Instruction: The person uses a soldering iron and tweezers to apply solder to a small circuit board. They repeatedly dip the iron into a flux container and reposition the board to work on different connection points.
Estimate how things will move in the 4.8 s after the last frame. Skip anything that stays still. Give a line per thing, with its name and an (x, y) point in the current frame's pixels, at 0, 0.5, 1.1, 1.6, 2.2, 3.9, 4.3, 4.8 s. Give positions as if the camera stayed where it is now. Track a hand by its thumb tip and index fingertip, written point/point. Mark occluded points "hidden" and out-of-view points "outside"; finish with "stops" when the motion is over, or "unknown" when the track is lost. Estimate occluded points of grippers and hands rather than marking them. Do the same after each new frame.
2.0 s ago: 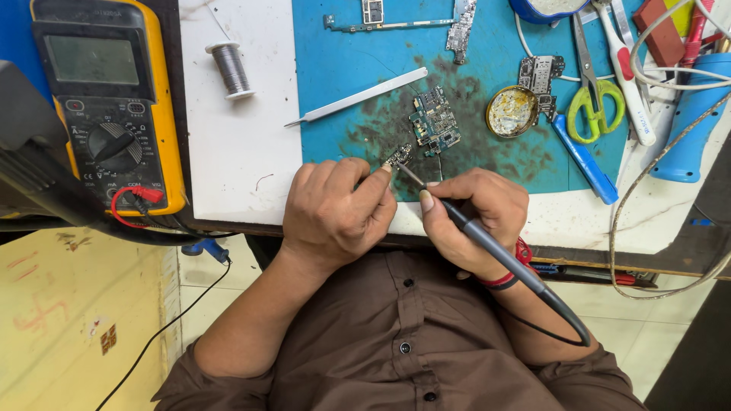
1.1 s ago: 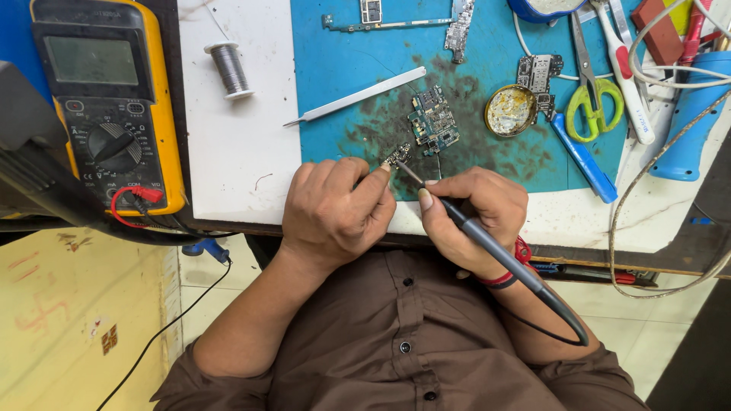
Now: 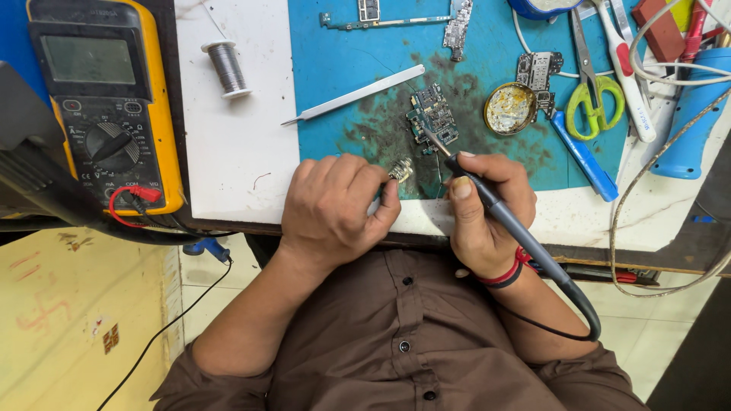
grey soldering iron: (506, 217) (510, 216) (540, 211) (519, 215) (503, 224) stops
left hand: (391, 182)/(378, 182) (394, 184)/(392, 136) (402, 183)/(385, 131) (395, 181)/(384, 145) (398, 183)/(389, 152) stops
right hand: (460, 181)/(468, 160) (466, 180)/(474, 162) (495, 171)/(506, 149) (473, 185)/(472, 177) (447, 183)/(451, 177) stops

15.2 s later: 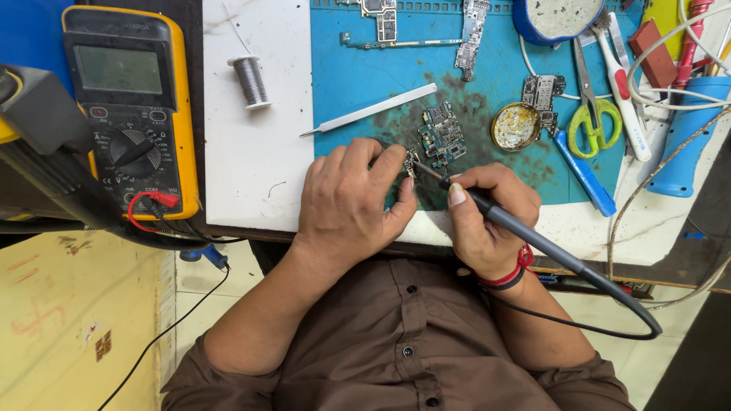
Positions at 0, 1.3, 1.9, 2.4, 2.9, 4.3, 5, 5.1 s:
grey soldering iron: (517, 227) (515, 231) (516, 231) (515, 230) (514, 228) (501, 248) stops
left hand: (407, 183)/(397, 153) (408, 184)/(399, 154) (407, 184)/(398, 155) (406, 185)/(397, 155) (406, 184)/(397, 154) (409, 199)/(406, 183) stops
right hand: (457, 186)/(461, 182) (455, 189)/(459, 186) (457, 188)/(461, 185) (458, 189)/(460, 185) (455, 187)/(459, 183) (446, 196)/(454, 197) stops

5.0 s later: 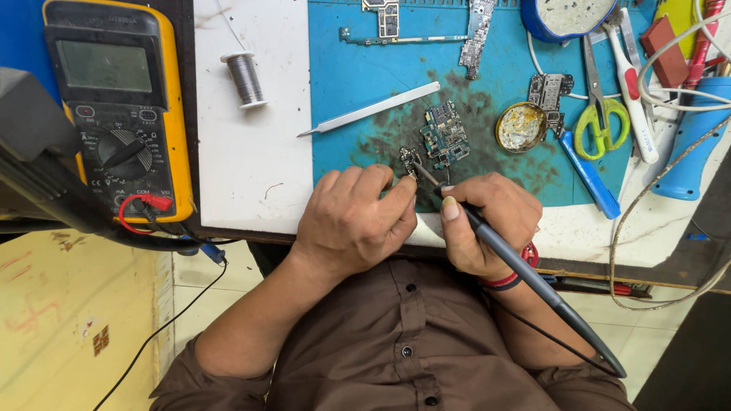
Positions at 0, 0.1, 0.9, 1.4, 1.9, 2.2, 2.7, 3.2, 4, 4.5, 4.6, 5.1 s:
grey soldering iron: (501, 248) (502, 247) (503, 246) (505, 246) (504, 244) (503, 245) (506, 245) (507, 245) (514, 235) (517, 229) (512, 228) (549, 218)
metal tweezers: (371, 110) (371, 110) (371, 110) (371, 110) (371, 110) (371, 110) (371, 110) (371, 110) (371, 110) (339, 85) (320, 103) (350, 89)
left hand: (409, 197)/(408, 181) (409, 195)/(408, 180) (408, 197)/(407, 180) (408, 196)/(407, 179) (408, 194)/(407, 177) (408, 195)/(407, 178) (408, 195)/(407, 178) (408, 194)/(407, 178) (379, 166)/(380, 136) (324, 110)/(318, 91) (325, 120)/(311, 101) (396, 98)/(393, 71)
right hand: (448, 196)/(456, 196) (448, 195)/(456, 195) (449, 194)/(456, 195) (453, 193)/(459, 195) (453, 190)/(459, 192) (451, 193)/(457, 195) (454, 193)/(460, 194) (455, 192)/(460, 194) (475, 184)/(481, 171) (474, 173)/(478, 151) (470, 176)/(474, 151) (538, 189)/(542, 153)

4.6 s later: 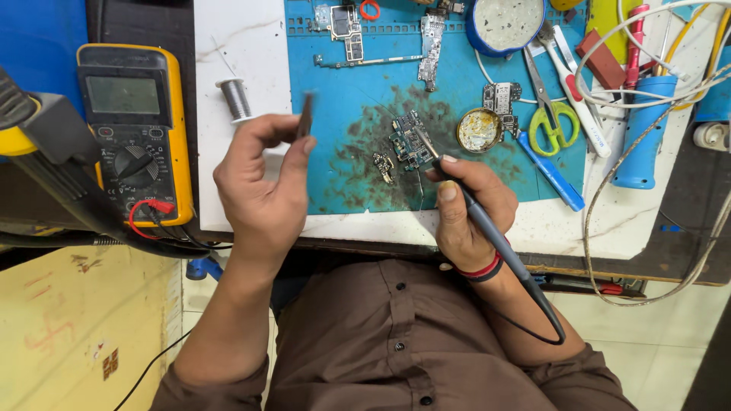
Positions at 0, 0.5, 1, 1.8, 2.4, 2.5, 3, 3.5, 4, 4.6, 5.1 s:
grey soldering iron: (489, 228) (523, 218) (543, 214) (531, 209) (517, 222) (521, 219) (524, 217) (513, 216) (509, 216) (502, 231) (500, 227)
metal tweezers: (305, 123) (328, 110) (455, 21) (340, 94) (330, 163) (342, 158) (366, 140) (372, 144) (369, 144) stops
left hand: (312, 139)/(298, 122) (372, 117)/(367, 94) (475, 28)/(476, 14) (372, 102)/(360, 89) (358, 166)/(345, 154) (371, 160)/(358, 150) (391, 140)/(384, 132) (394, 142)/(389, 136) (392, 140)/(387, 134) (388, 141)/(380, 133) (387, 141)/(379, 133)
right hand: (446, 183)/(449, 161) (510, 192)/(512, 160) (541, 181)/(529, 155) (505, 175)/(514, 151) (478, 187)/(477, 173) (483, 183)/(481, 171) (480, 177)/(481, 170) (463, 176)/(467, 167) (457, 174)/(462, 166) (452, 180)/(460, 173) (447, 176)/(457, 174)

